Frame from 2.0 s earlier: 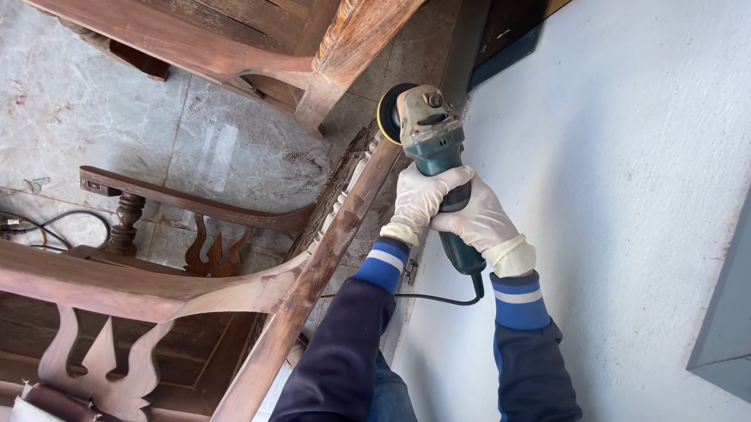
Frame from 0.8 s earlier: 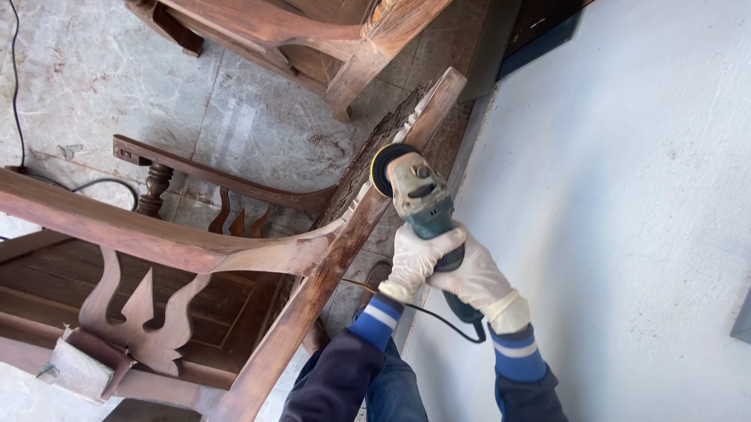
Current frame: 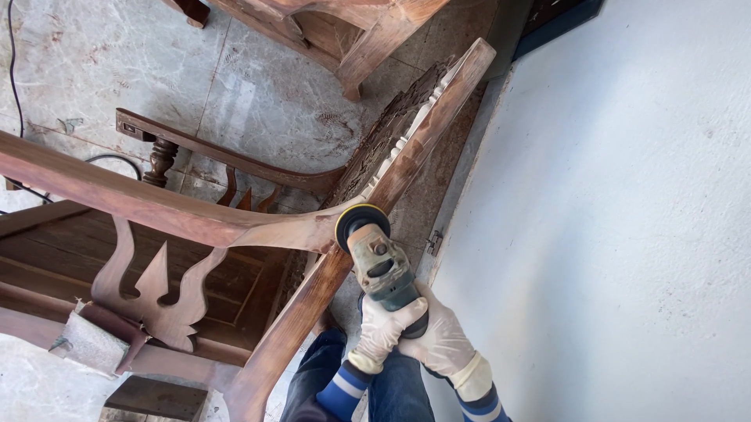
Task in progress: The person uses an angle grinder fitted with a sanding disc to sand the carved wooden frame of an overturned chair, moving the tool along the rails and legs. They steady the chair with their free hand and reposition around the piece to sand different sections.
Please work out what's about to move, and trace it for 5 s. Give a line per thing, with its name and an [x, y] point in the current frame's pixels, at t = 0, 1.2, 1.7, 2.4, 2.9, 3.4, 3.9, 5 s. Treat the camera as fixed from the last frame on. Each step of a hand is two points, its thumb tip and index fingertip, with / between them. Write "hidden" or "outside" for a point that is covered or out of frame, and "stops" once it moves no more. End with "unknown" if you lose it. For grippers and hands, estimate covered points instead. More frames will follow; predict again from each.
green angle grinder with sanding disc: [394, 293] [457, 200] [509, 76] [469, 159] [465, 171] [450, 184] [446, 190] [450, 196]
left hand: [420, 304]/[410, 284] [487, 212]/[467, 201] [542, 92]/[515, 92] [501, 170]/[484, 160] [498, 182]/[482, 171] [482, 200]/[467, 187] [476, 206]/[462, 194] [478, 214]/[465, 201]
right hand: [394, 337]/[405, 279] [451, 249]/[465, 197] [495, 139]/[508, 102] [463, 216]/[476, 163] [458, 226]/[472, 173] [449, 237]/[460, 183] [445, 244]/[455, 190] [435, 250]/[451, 200]

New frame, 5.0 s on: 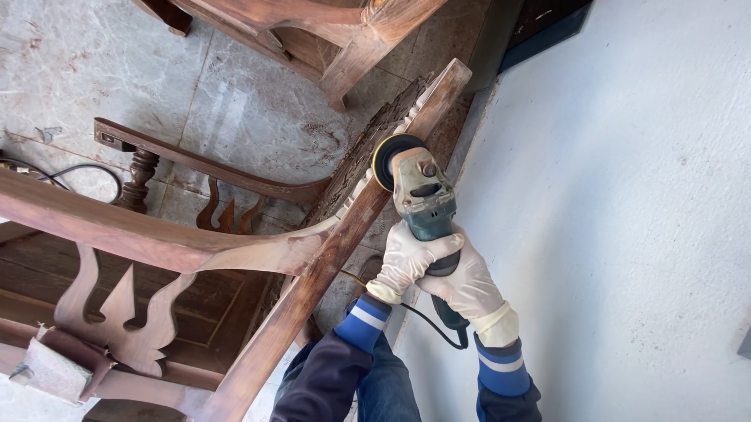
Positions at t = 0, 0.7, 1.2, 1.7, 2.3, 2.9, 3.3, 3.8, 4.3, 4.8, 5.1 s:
green angle grinder with sanding disc: [429, 223] [420, 234] [420, 229] [484, 115] [447, 227] [489, 127] [491, 119] [468, 187] [476, 166] [480, 172] [471, 197]
left hand: [457, 244]/[445, 227] [445, 250]/[433, 231] [448, 243]/[437, 230] [514, 134]/[493, 130] [475, 243]/[461, 226] [519, 140]/[498, 141] [523, 133]/[503, 129] [499, 200]/[484, 187] [508, 181]/[490, 169] [512, 186]/[487, 168] [478, 223]/[446, 188]
right hand: [412, 279]/[431, 226] [402, 288]/[418, 231] [415, 279]/[427, 219] [466, 180]/[482, 137] [430, 281]/[447, 226] [472, 184]/[487, 141] [472, 175]/[488, 132] [453, 238]/[470, 187] [455, 222]/[472, 177] [452, 228]/[469, 181] [441, 242]/[457, 190]

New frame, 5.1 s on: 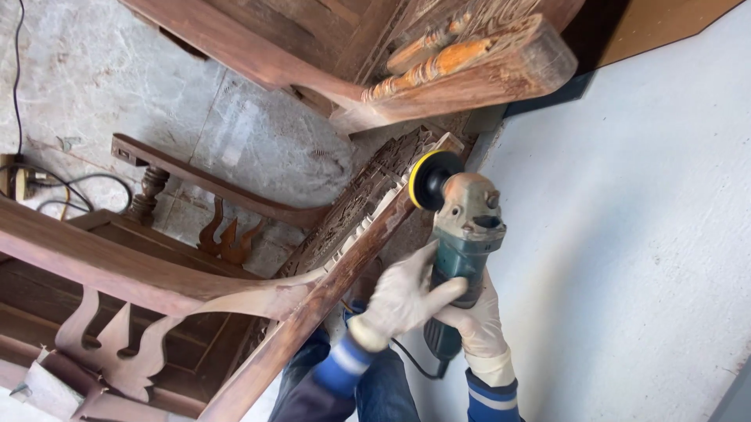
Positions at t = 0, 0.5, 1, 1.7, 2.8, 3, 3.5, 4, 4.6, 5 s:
green angle grinder with sanding disc: [459, 257] [435, 254] [430, 258] [417, 287] [399, 294] [413, 275] [440, 245] [453, 231] [454, 260] [438, 267]
left hand: [462, 288]/[437, 240] [338, 311]/[300, 268] [336, 309]/[301, 267] [338, 312]/[300, 268] [341, 312]/[303, 268] stops
right hand: [427, 300]/[447, 247] [407, 298]/[434, 246] [395, 300]/[426, 253] [383, 329]/[415, 281] [384, 342]/[408, 286] [390, 322]/[415, 268] [412, 295]/[436, 244] [420, 280]/[449, 230] [423, 304]/[450, 255] [415, 314]/[439, 260]

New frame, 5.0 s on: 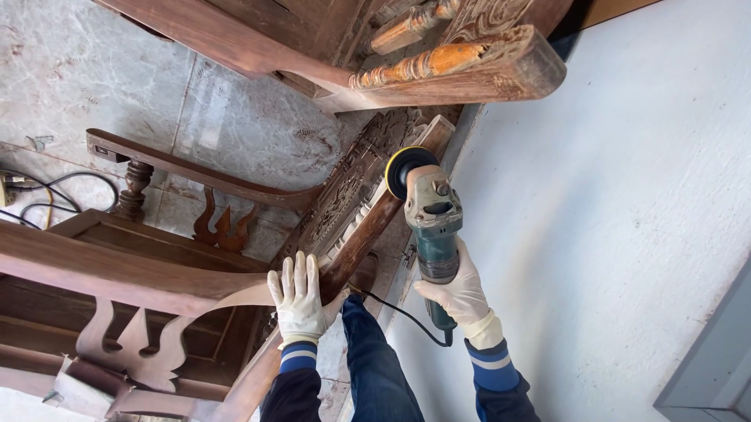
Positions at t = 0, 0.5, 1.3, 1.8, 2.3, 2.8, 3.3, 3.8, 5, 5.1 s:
green angle grinder with sanding disc: [435, 239] [445, 230] [429, 243] [418, 268] [413, 279] [458, 190] [452, 206] [454, 209] [427, 247] [422, 255]
left hand: [347, 294]/[308, 256] [398, 292]/[355, 249] [454, 262]/[438, 240] [443, 285]/[428, 258] [439, 293]/[424, 270] [485, 206]/[464, 192] [478, 226]/[459, 206] [481, 229]/[463, 209] [455, 264]/[442, 241] [448, 268]/[434, 245]
right hand: [417, 284]/[436, 233] [427, 277]/[447, 225] [408, 294]/[430, 240] [404, 311]/[421, 259] [410, 312]/[420, 265] [432, 241]/[449, 193] [431, 256]/[449, 209] [431, 262]/[454, 211] [417, 298]/[429, 244] [415, 300]/[427, 246]

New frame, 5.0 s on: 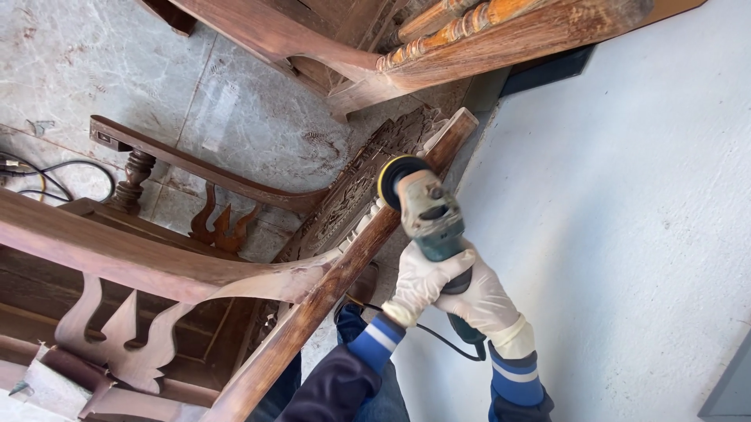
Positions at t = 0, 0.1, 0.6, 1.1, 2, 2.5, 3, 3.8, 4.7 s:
green angle grinder with sanding disc: [440, 241] [434, 250] [443, 248] [369, 339] [366, 344] [373, 345] [366, 344] [499, 149] [496, 161]
left hand: [470, 259]/[455, 236] [463, 262]/[447, 240] [469, 268]/[453, 238] [393, 351]/[383, 322] [393, 358]/[382, 327] [399, 358]/[390, 330] [394, 356]/[381, 333] [529, 167]/[500, 156] [525, 180]/[497, 167]
right hand: [427, 295]/[441, 239] [424, 298]/[439, 241] [426, 296]/[440, 248] [362, 377]/[378, 313] [379, 342]/[370, 314] [383, 340]/[372, 318] [371, 352]/[374, 311] [470, 204]/[493, 154] [468, 218]/[488, 171]

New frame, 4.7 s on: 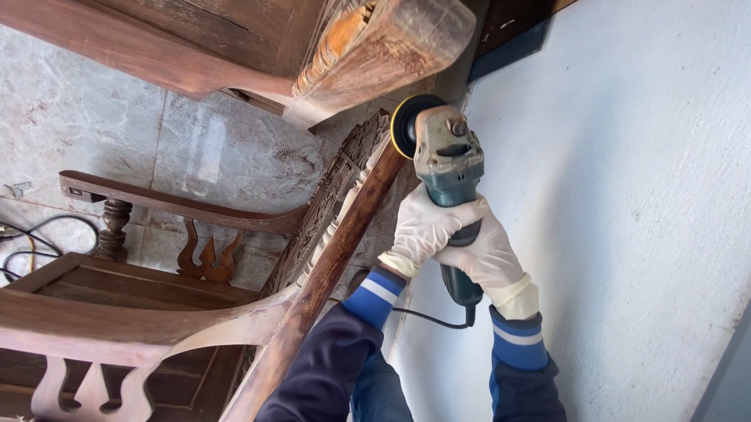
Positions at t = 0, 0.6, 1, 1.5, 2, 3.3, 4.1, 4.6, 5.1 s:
green angle grinder with sanding disc: [452, 188] [390, 285] [442, 195] [448, 197] [414, 248] [366, 355] [332, 410] [350, 379] outside
left hand: [482, 208]/[456, 192] [423, 292]/[407, 271] [474, 212]/[451, 193] [481, 218]/[465, 193] [446, 266]/[429, 244] [388, 379]/[382, 346] [358, 418]/[352, 385] [372, 403]/[366, 361] outside
right hand: [430, 253]/[448, 197] [392, 335]/[398, 269] [425, 261]/[436, 206] [431, 260]/[441, 207] [402, 306]/[412, 243] [360, 408]/[371, 340] outside/[330, 401] outside/[353, 368] outside

